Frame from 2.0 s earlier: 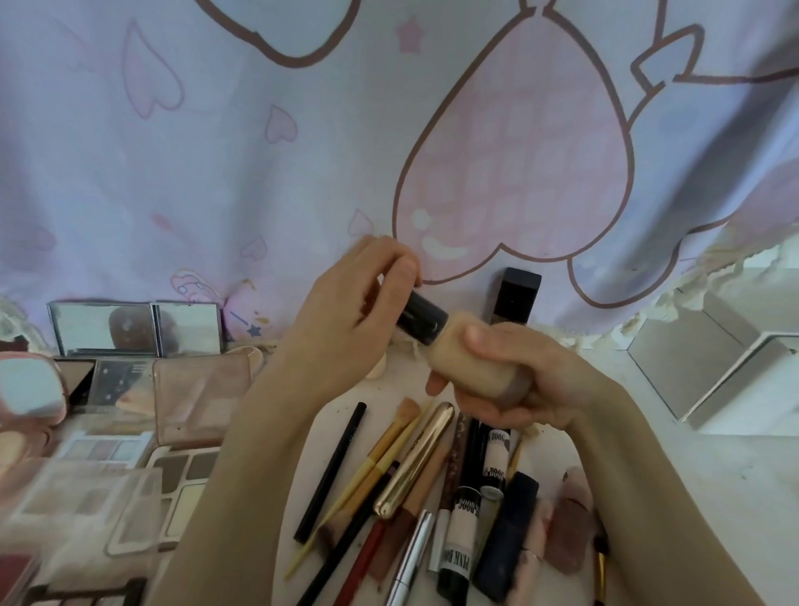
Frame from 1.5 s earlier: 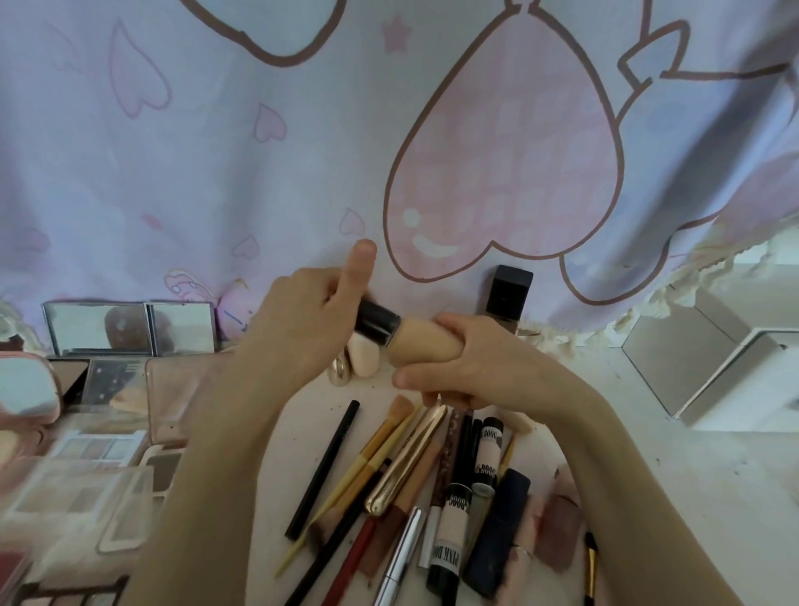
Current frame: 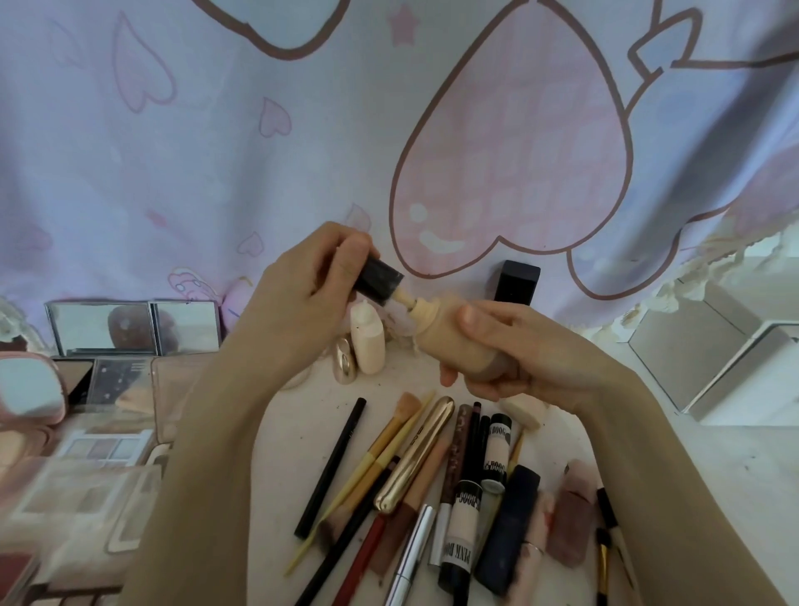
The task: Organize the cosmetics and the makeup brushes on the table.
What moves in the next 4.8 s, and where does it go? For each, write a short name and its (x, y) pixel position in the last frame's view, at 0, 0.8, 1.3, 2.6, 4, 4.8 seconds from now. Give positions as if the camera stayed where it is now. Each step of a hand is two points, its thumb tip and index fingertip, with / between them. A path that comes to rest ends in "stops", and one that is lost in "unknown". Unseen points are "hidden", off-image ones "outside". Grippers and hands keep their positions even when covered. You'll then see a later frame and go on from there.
round beige foundation bottle with black cap: (447, 332) (414, 326) (409, 330) (424, 331) stops
square NARS foundation pump bottle: (505, 324) (505, 324) (505, 324) (503, 335) (478, 366) (594, 328)
square black cap: (516, 284) (516, 284) (516, 284) (513, 286) (432, 278) (440, 266)
left hand: (365, 234)/(385, 257) (400, 269)/(400, 235) (393, 286)/(403, 260) (449, 293)/(467, 248) (442, 252)/(455, 228) (431, 254)/(426, 211)
right hand: (458, 311)/(423, 332) (405, 347)/(407, 310) (404, 346)/(405, 311) (490, 335)/(511, 314) (433, 299)/(432, 310) (537, 310)/(519, 296)

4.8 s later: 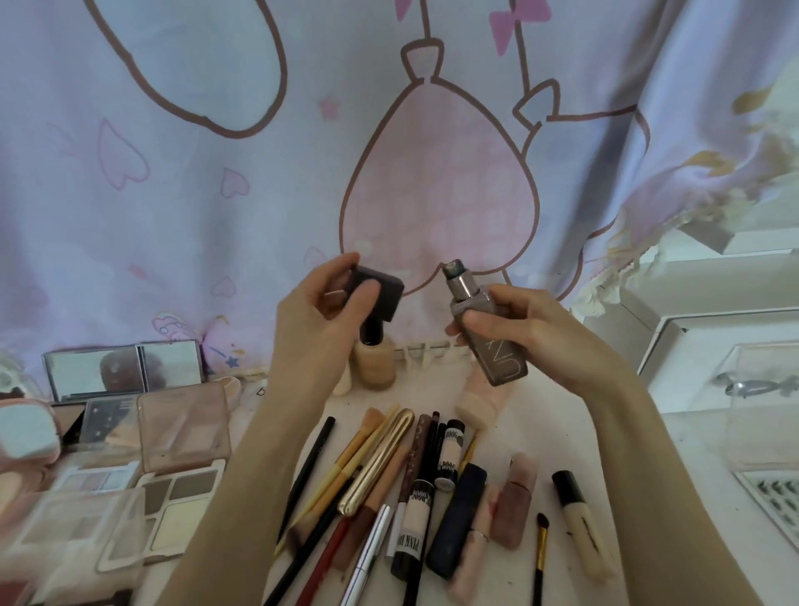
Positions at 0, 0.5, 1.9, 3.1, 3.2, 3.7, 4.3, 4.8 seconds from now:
square NARS foundation pump bottle: (488, 332) (473, 325) (449, 338) stops
square black cap: (376, 292) (439, 352) (431, 350) (421, 357) stops
peach squeeze tube: (483, 395) (483, 395) (483, 395) (518, 375) (524, 374) (543, 365) (522, 366) (524, 370)
cream-colored tube cap: (473, 415) (473, 415) (473, 415) hidden hidden (496, 350) (468, 356) (464, 361)
left hand: (367, 283)/(361, 248) (444, 356)/(425, 333) (430, 368)/(440, 353) (507, 383)/(485, 341) (507, 368)/(490, 329) (489, 379)/(494, 339) (474, 355)/(476, 314) (472, 365)/(474, 341)
right hand: (459, 322)/(449, 312) (457, 308)/(462, 316) (454, 352)/(454, 330) (534, 364)/(542, 360) (544, 360)/(550, 363) (554, 356)/(545, 364) (545, 355)/(533, 363) (550, 355)/(540, 368)

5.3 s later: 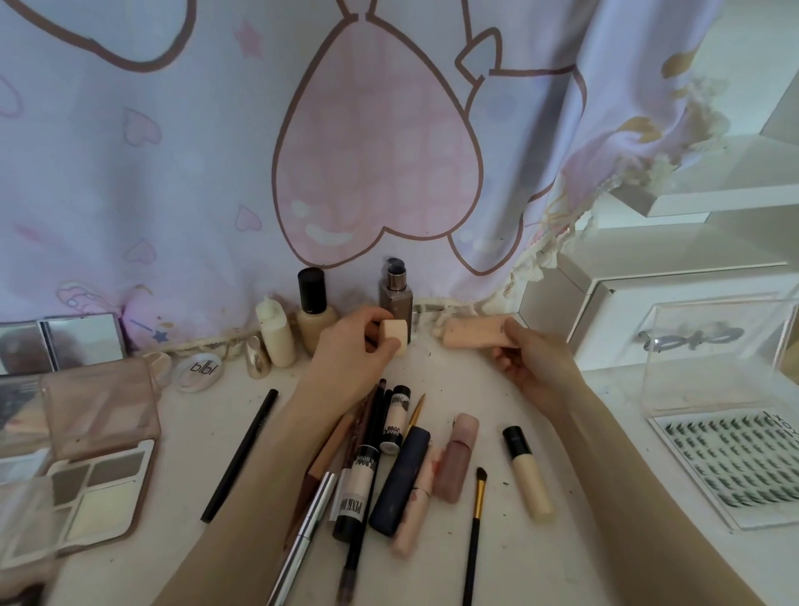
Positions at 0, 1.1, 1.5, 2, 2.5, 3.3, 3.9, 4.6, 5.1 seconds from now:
cream-colored tube cap: (393, 332) (424, 346) (440, 351) (449, 348) (454, 356) stops
small concealer tube with black cap: (528, 472) (528, 472) (528, 472) (528, 472) (551, 465) (458, 390) (462, 402) (471, 402) (465, 407)
left hand: (396, 331)/(395, 305) (417, 344)/(424, 322) (421, 348)/(426, 320) (421, 356)/(425, 336) (457, 394)/(469, 376) (432, 369)/(437, 377) (436, 366)/(433, 385) (440, 378)/(448, 380) (440, 375)/(429, 396)
right hand: (503, 322)/(495, 334) (446, 339)/(441, 326) (442, 353)/(444, 345) (459, 345)/(467, 335) (519, 445)/(549, 431) (466, 374)/(471, 396) (470, 383)/(471, 403) (477, 383)/(470, 405) (471, 405)/(444, 388)

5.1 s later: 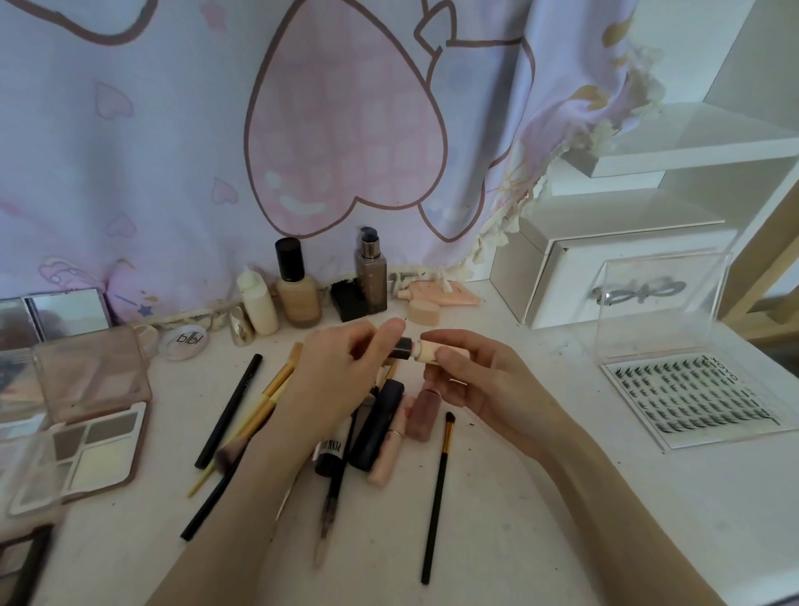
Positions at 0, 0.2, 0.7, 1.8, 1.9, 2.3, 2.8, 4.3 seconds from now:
small concealer tube with black cap: (428, 351) (429, 345) (419, 355) (472, 317) (468, 313) stops
mauve lip gloss with pink cap: (424, 409) (424, 409) (424, 409) (424, 409) (424, 409) (424, 409) (430, 399) (442, 349)
left hand: (405, 323)/(400, 348) (417, 354)/(418, 321) (400, 323)/(403, 308) (394, 338)/(404, 303) (397, 343)/(411, 316) (414, 354)/(416, 330) (456, 402)/(451, 335) (428, 352)/(435, 313)
right hand: (436, 352)/(414, 341) (438, 348)/(420, 343) (422, 369)/(412, 346) (470, 332)/(467, 326) (465, 330)/(464, 324) (463, 340)/(472, 316) (454, 368)/(439, 371) (454, 366)/(453, 344)

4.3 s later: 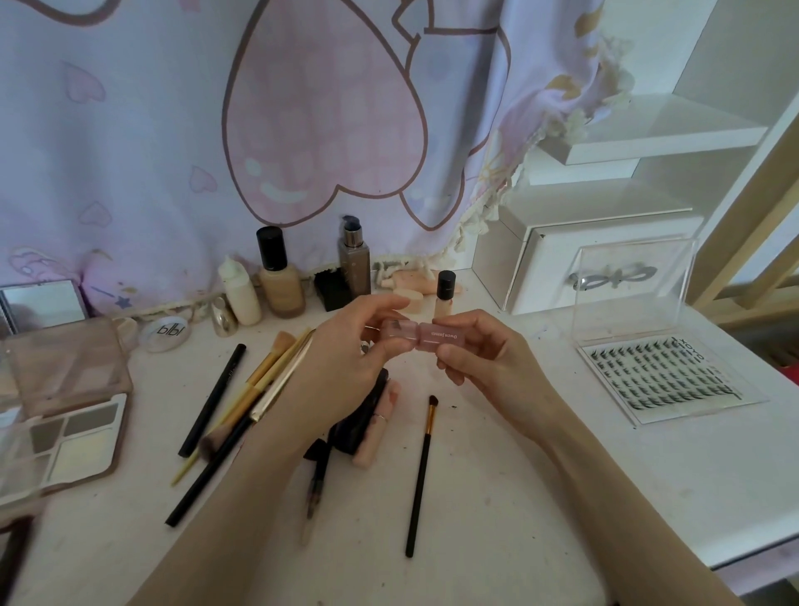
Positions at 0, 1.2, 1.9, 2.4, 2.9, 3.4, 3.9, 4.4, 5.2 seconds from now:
left hand: (410, 337)/(417, 298) (399, 326)/(402, 314) (409, 336)/(413, 303) (425, 345)/(426, 323) (420, 359)/(424, 335) (422, 361)/(425, 338) (419, 357)/(421, 334) (416, 362)/(418, 338) (418, 368)/(424, 344)
right hand: (436, 350)/(434, 328) (426, 345)/(434, 329) (436, 339)/(426, 328) (423, 344)/(442, 339) (437, 334)/(445, 338) (439, 332)/(437, 343) (442, 329)/(441, 338) (435, 339)/(432, 343) (437, 339)/(435, 348)

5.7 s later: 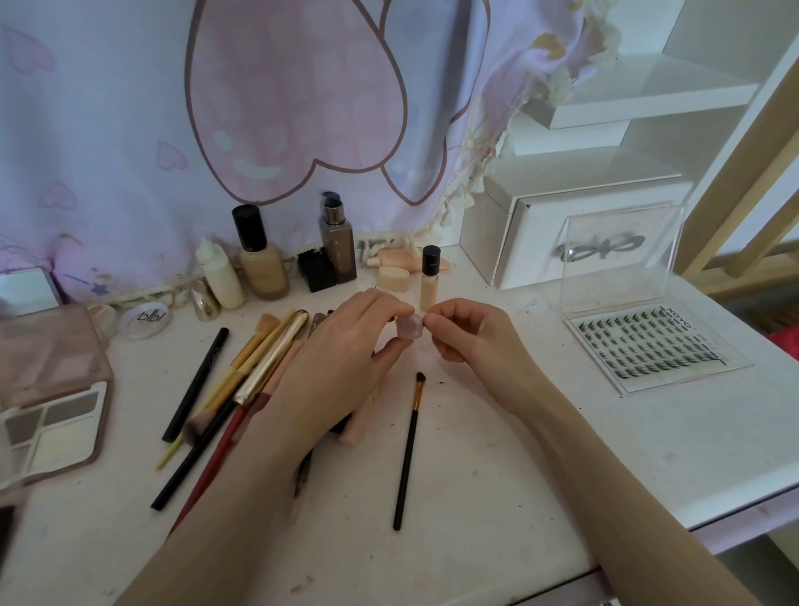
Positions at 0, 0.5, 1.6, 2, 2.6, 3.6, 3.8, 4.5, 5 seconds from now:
mauve lip gloss with pink cap: (408, 325) (409, 325) (395, 307) (405, 315) (412, 319) (423, 333) (424, 333) (425, 334) (421, 313)
tiny false eyelash cluster: (423, 320) (425, 320) (434, 309) (520, 302) (604, 321) (609, 324) hidden hidden hidden
left hand: (401, 343)/(406, 321) (404, 340)/(406, 319) (401, 316)/(396, 300) (415, 319)/(410, 304) (414, 334)/(415, 316) (424, 347)/(431, 333) (425, 346)/(433, 332) (428, 350)/(435, 333) (420, 312)/(418, 294)
right hand: (421, 316)/(419, 328) (423, 314)/(418, 330) (430, 305)/(431, 325) (523, 299)/(523, 311) (610, 321)/(610, 323) (607, 325)/(619, 327) (606, 327)/(625, 322) (627, 294)/(632, 305) (470, 314)/(465, 307)

